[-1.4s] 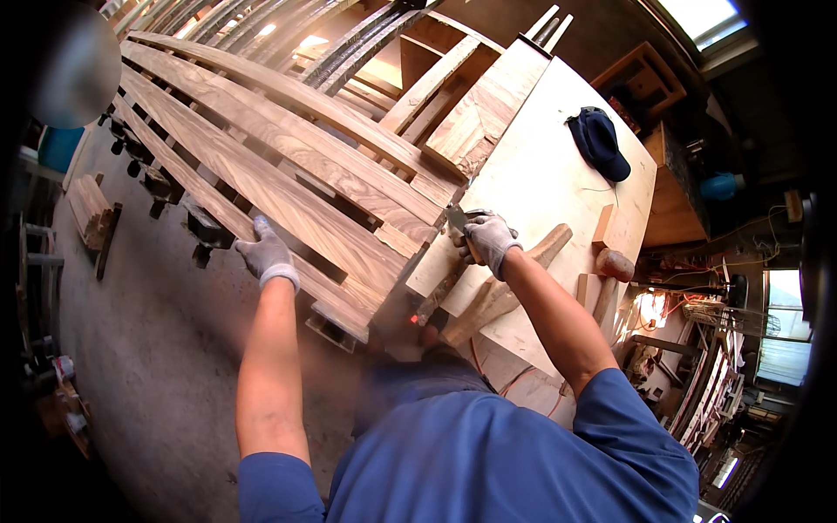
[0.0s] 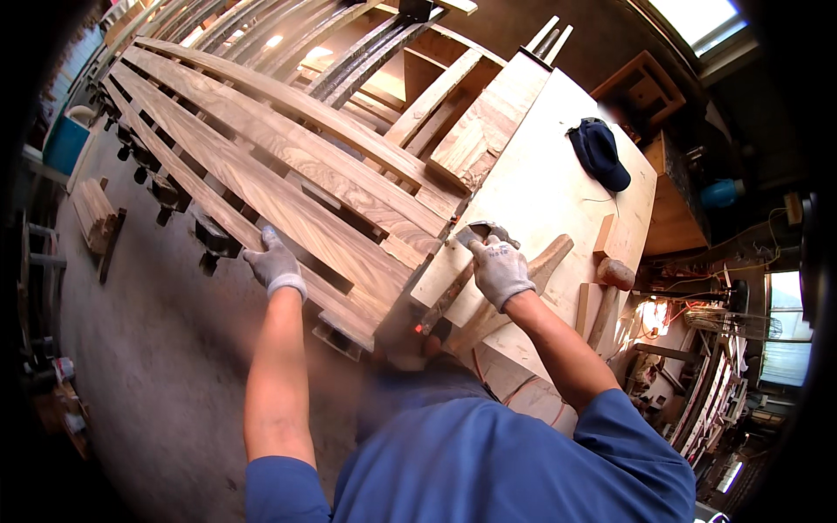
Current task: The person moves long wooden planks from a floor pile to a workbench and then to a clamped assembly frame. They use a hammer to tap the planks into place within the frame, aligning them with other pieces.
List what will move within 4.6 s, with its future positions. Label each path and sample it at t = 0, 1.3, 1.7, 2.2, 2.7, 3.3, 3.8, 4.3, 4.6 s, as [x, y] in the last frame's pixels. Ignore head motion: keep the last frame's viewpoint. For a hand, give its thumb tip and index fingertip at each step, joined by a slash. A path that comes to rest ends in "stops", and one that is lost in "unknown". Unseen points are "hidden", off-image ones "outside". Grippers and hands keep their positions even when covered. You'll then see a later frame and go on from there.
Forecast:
metal putty knife: [472, 242] [504, 216] [479, 250] [441, 283] [433, 274] [421, 267] [425, 288] [395, 264] [429, 262]
right hand: [483, 255]/[477, 250] [507, 237]/[506, 222] [487, 262]/[485, 265] [456, 301]/[445, 284] [449, 293]/[437, 276] [435, 286]/[426, 271] [441, 307]/[430, 292] [412, 281]/[401, 266] [444, 283]/[434, 266]

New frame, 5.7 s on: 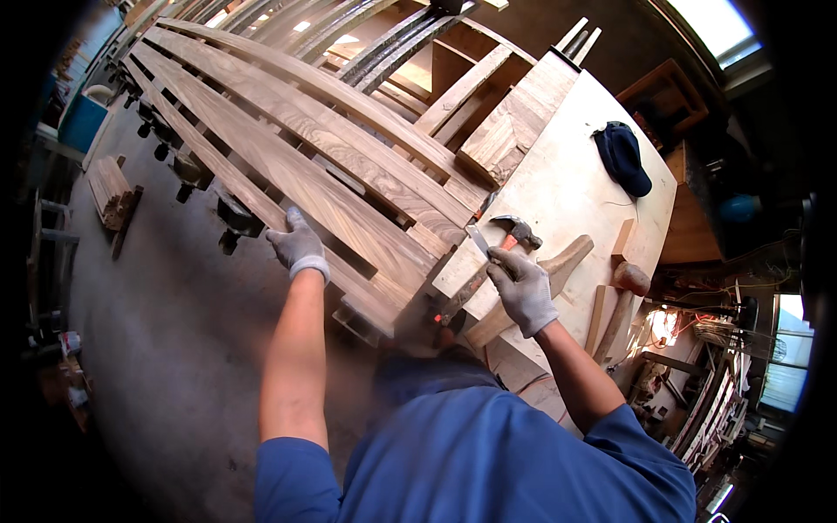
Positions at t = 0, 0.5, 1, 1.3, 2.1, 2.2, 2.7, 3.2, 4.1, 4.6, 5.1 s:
metal putty knife: [485, 248] [488, 237] [510, 240] [487, 235] [482, 229] [477, 224] [462, 196] [505, 234] [500, 229] [494, 231] [478, 214]
right hand: [493, 268]/[492, 254] [493, 239]/[486, 242] [513, 253]/[509, 254] [502, 256]/[496, 242] [499, 243]/[489, 233] [494, 239]/[485, 229] [482, 213]/[471, 201] [510, 238]/[502, 239] [507, 245]/[506, 237] [504, 241]/[495, 236] [490, 222]/[483, 224]

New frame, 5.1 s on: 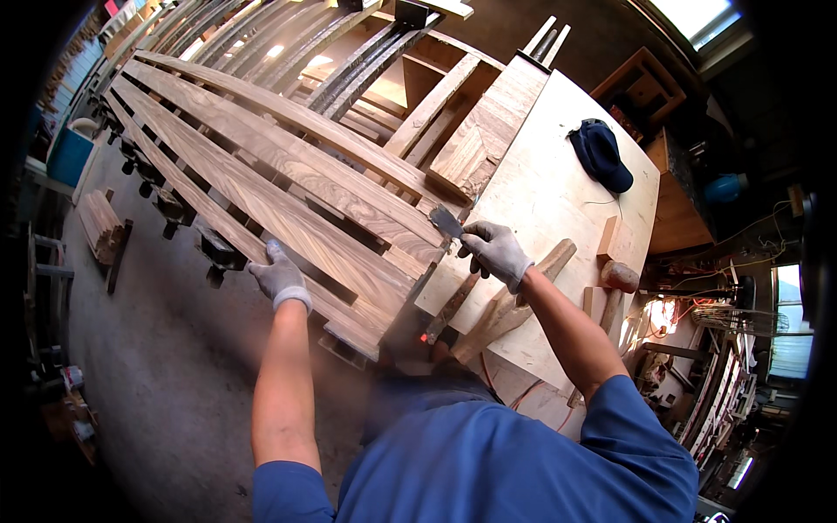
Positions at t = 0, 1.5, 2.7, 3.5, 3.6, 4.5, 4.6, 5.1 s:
metal putty knife: [455, 230] [483, 234] [455, 210] [495, 212] [491, 213] [484, 217] [468, 209] [471, 222]
right hand: [467, 237]/[462, 239] [493, 236]/[487, 242] [465, 213]/[459, 216] [511, 223]/[505, 216] [510, 223]/[500, 218] [505, 233]/[496, 219] [490, 224]/[479, 210] [485, 229]/[485, 223]

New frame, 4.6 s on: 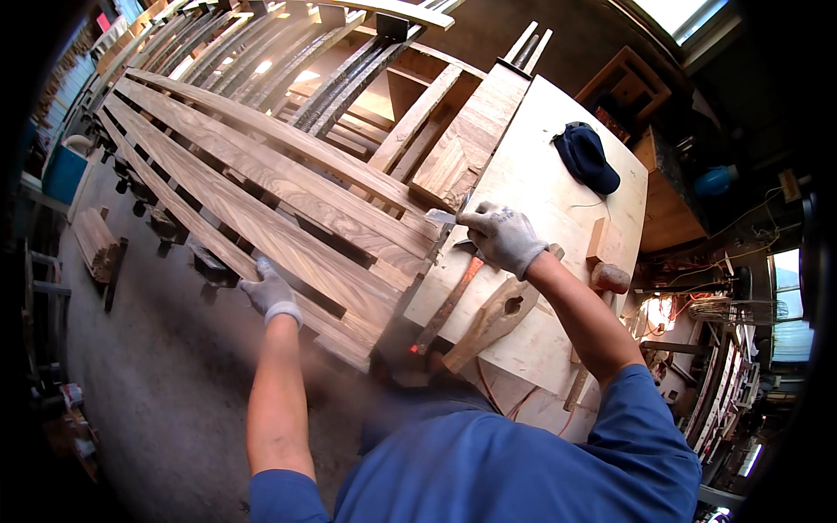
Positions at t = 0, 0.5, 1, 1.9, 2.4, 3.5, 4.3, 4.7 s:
metal putty knife: [452, 220] [456, 232] [423, 200] [425, 199] [431, 204] [457, 219] [460, 235] [468, 235]
right hand: [475, 234]/[463, 221] [470, 239]/[470, 233] [438, 203]/[443, 201] [443, 207]/[446, 206] [446, 206]/[451, 203] [475, 229]/[481, 225] [475, 243]/[478, 239] [475, 241]/[482, 235]

